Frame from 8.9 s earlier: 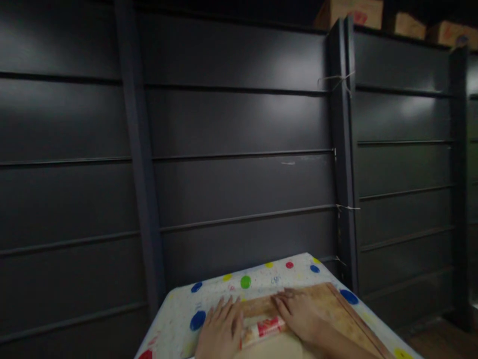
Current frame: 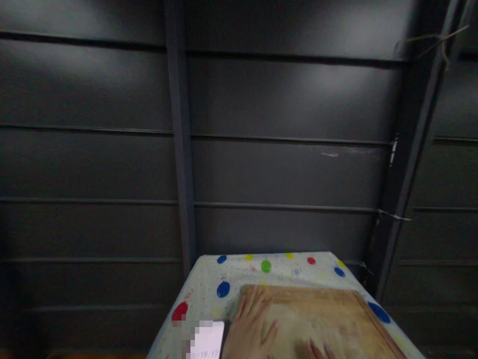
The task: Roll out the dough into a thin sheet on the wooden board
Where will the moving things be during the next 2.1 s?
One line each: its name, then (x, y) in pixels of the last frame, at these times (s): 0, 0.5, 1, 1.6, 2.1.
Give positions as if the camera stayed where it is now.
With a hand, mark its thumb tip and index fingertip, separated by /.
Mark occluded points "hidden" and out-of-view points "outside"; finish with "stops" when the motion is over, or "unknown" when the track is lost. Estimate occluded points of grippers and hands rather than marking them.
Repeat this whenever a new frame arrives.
wooden rolling pin with label: hidden (291, 349) (283, 338) (272, 324) (277, 324)
flat sheet of dough: (295, 337) (288, 338) (295, 342) (283, 332) (288, 335)
left hand: (272, 325)/(272, 301) (282, 328)/(273, 301) (280, 331)/(278, 299) (274, 315)/(267, 287) (279, 322)/(282, 303)

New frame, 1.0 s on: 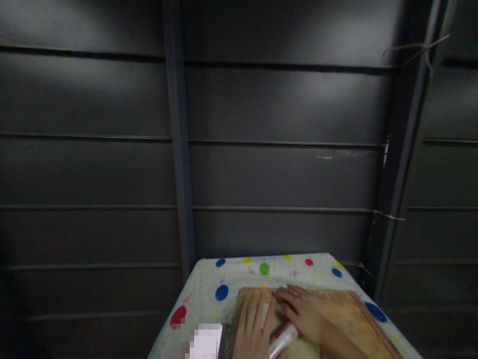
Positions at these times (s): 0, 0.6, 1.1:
wooden rolling pin with label: (281, 341) (270, 327) (275, 327)
flat sheet of dough: (293, 344) (281, 336) (286, 338)
left hand: (278, 334)/(275, 302) (272, 318)/(265, 290) (276, 325)/(280, 306)
right hand: (282, 307)/(274, 295) (266, 284)/(265, 274) (267, 291)/(267, 283)

